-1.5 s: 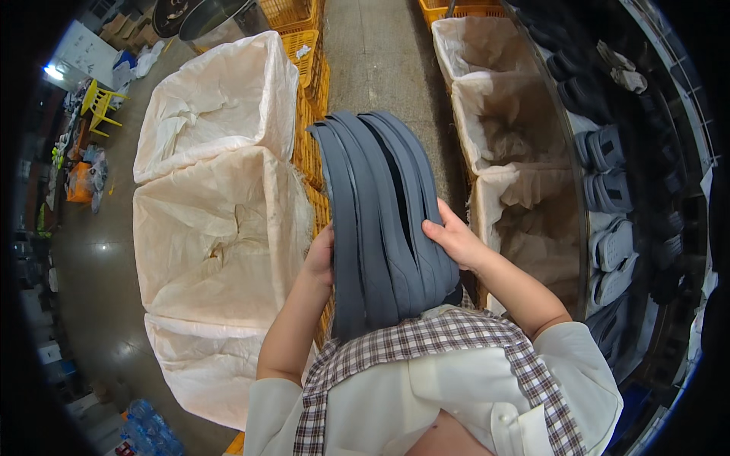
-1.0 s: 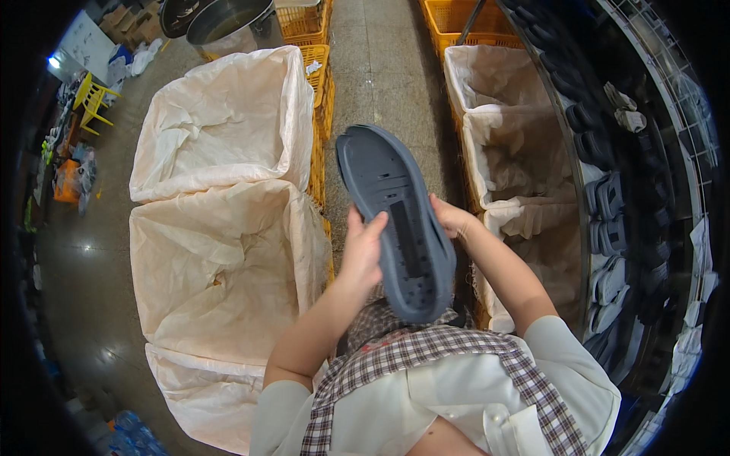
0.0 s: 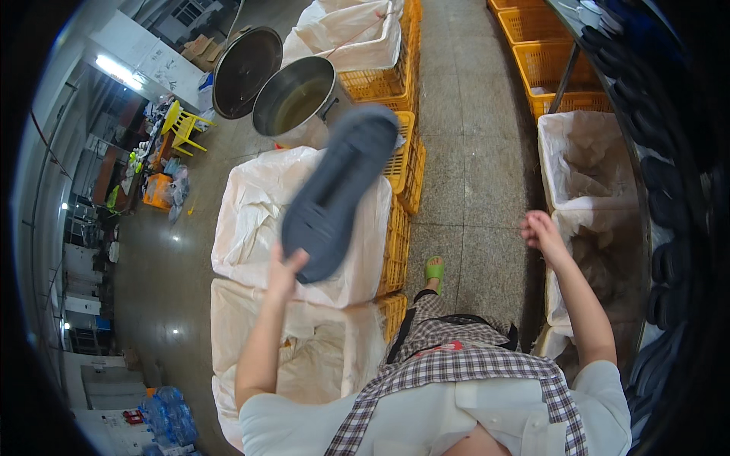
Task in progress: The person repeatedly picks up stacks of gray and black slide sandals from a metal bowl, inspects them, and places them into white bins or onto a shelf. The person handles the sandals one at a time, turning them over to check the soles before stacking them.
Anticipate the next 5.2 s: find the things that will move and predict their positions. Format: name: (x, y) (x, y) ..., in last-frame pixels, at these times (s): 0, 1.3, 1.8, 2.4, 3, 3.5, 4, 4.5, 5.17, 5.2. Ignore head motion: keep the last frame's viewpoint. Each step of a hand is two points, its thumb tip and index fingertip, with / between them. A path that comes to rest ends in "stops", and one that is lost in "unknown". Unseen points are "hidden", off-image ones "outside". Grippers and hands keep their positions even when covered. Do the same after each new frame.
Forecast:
stack of gray sandal soles: (339, 192) (306, 97) (261, 75) (259, 105) (226, 313) (332, 338) (356, 341) (358, 331) hidden hidden
left hand: (304, 252)/(288, 235) (281, 116)/(288, 103) (230, 108)/(231, 89) (234, 138)/(228, 125) (228, 356)/(217, 355) (335, 371)/(317, 363) (362, 376)/(345, 367) (367, 360)/(349, 349) (370, 339)/(346, 327) (372, 341)/(348, 329)
right hand: (531, 218)/(526, 218) (491, 266)/(498, 263) (506, 280)/(513, 274) (525, 340)/(530, 335) (538, 347)/(541, 344) (498, 386)/(501, 379) (479, 416)/(484, 411) (470, 418)/(477, 412) outside/(561, 453) outside

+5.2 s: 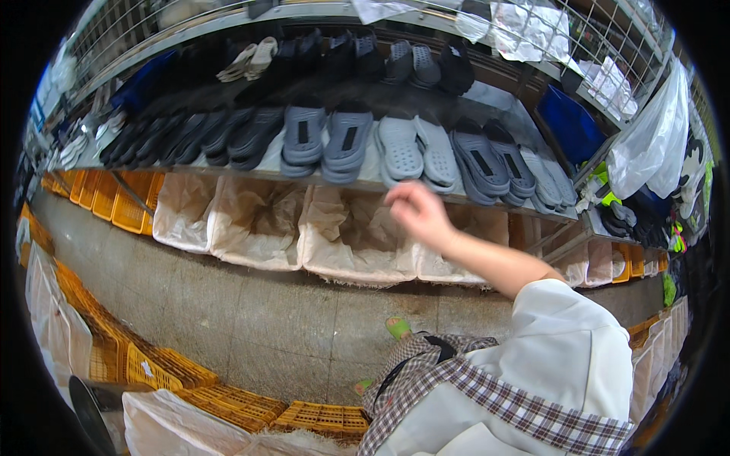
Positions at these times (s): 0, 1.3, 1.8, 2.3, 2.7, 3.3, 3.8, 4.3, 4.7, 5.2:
stack of gray sandal soles: (455, 68) (477, 83) (467, 130) (254, 391) (239, 387) (274, 406) (285, 395) (273, 381) (266, 377) (325, 391)
left hand: (247, 428)/(228, 442) (333, 343)/(306, 323) (340, 314)/(314, 286) (246, 364)/(251, 317) (219, 398)/(223, 356) (264, 389)/(252, 352) (265, 391)/(264, 350) (263, 380)/(259, 346) (250, 390)/(247, 354) (289, 386)/(290, 360)
right hand: (397, 211)/(393, 201) (504, 90)/(500, 91) (537, 171)/(515, 167) (384, 328)/(366, 271) (405, 410)/(337, 337) (342, 370)/(304, 308) (354, 372)/(311, 306) (363, 384)/(319, 300) (358, 370)/(315, 293) (343, 323)/(314, 314)

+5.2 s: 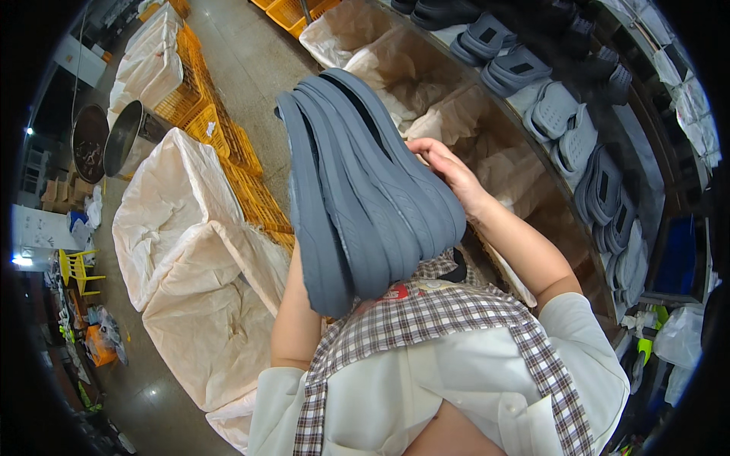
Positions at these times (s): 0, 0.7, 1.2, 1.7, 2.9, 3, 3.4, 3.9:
stack of gray sandal soles: (363, 192) (372, 204) (327, 233) (276, 238) (375, 194) (380, 194) (392, 194) (399, 185)
left hand: (326, 191)/(347, 177) (353, 217)/(367, 206) (318, 253)/(326, 237) (264, 261)/(266, 241) (351, 199)/(363, 161) (355, 198)/(367, 160) (363, 199)/(371, 164) (380, 168)/(349, 163)
right hand: (424, 165)/(406, 146) (422, 213)/(408, 159) (359, 211)/(344, 183) (285, 230)/(282, 194) (420, 174)/(409, 144) (426, 175)/(417, 145) (441, 174)/(440, 142) (414, 203)/(422, 164)

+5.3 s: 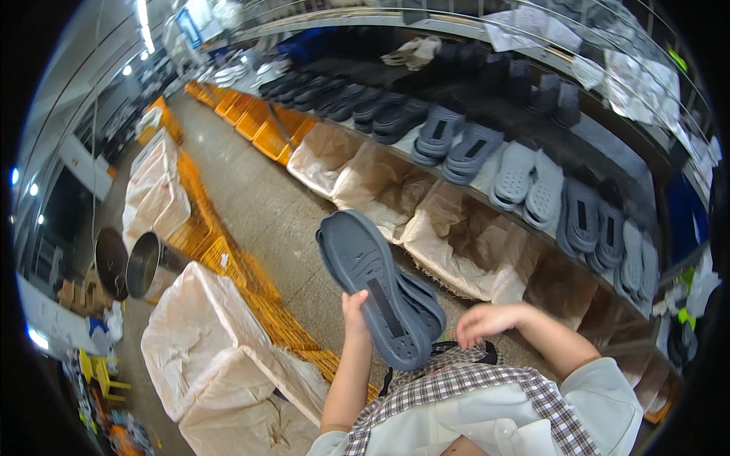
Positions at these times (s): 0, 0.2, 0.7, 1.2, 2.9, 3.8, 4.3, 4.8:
stack of gray sandal soles: (376, 291) (379, 288) (422, 282) (453, 282) (621, 336) (592, 362) (569, 335) (543, 306)
single gray sandal sole: hidden hidden hidden hidden (627, 360) (665, 369) (690, 339) (691, 340)
red pen: hidden hidden hidden (592, 342) (636, 388) (662, 390) (686, 350) (581, 401)
left hand: (362, 293)/(364, 277) (361, 286)/(374, 272) (405, 279)/(406, 267) (442, 291)/(427, 269) (613, 353)/(607, 317) (602, 348)/(595, 350) (573, 325)/(569, 322) (535, 297)/(546, 290)
right hand: (463, 338)/(461, 344) (426, 374)/(430, 378) (431, 365)/(432, 360) (577, 322)/(571, 327) (644, 372)/(635, 382) (658, 383)/(661, 381) (694, 336)/(687, 345) (568, 391)/(559, 391)

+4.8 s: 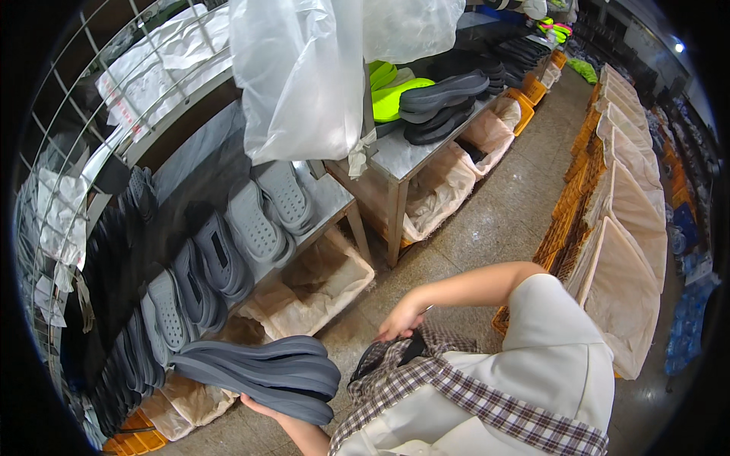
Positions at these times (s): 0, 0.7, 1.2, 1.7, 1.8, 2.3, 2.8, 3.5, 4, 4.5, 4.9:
stack of gray sandal soles: (262, 374) (244, 437) (261, 454) (251, 449) (245, 444) outside outside outside outside outside outside
single gray sandal sole: (221, 253) (221, 253) (214, 254) (186, 307) (192, 357) hidden hidden hidden hidden hidden hidden
left hand: (242, 393)/(251, 360) (222, 455)/(221, 429) outside/(238, 445) (233, 455)/(230, 434) (230, 453)/(227, 433) outside outside outside outside outside unknown
right hand: (389, 340)/(390, 342) (339, 409)/(336, 409) (209, 273)/(215, 256) (201, 349)/(182, 331) (208, 393)/(187, 380) outside outside outside outside outside outside

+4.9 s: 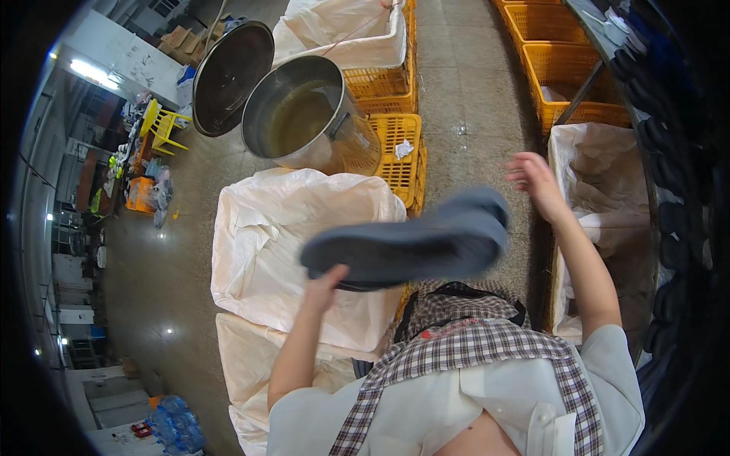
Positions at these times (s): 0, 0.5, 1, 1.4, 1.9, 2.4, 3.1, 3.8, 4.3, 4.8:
stack of gray sandal soles: (408, 247) (276, 118) (308, 117) (297, 114) (244, 95) (244, 135) (213, 387) (361, 367) (357, 367) (346, 367)
left hand: (340, 265)/(334, 251) (246, 133)/(228, 126) (286, 126)/(286, 109) (264, 127)/(266, 104) (207, 134)/(204, 105) (216, 165)/(203, 146) (200, 410)/(188, 411) (340, 343)/(334, 336) (357, 361)/(335, 351) (339, 347)/(323, 338)
right hand: (522, 171)/(512, 168) (509, 248)/(510, 247) (513, 290)/(514, 288) (512, 295)/(513, 292) (523, 309)/(524, 305) (528, 331)/(530, 326) (538, 357)/(537, 354) (518, 409)/(517, 407) (490, 421)/(491, 419) (489, 411)/(491, 406)

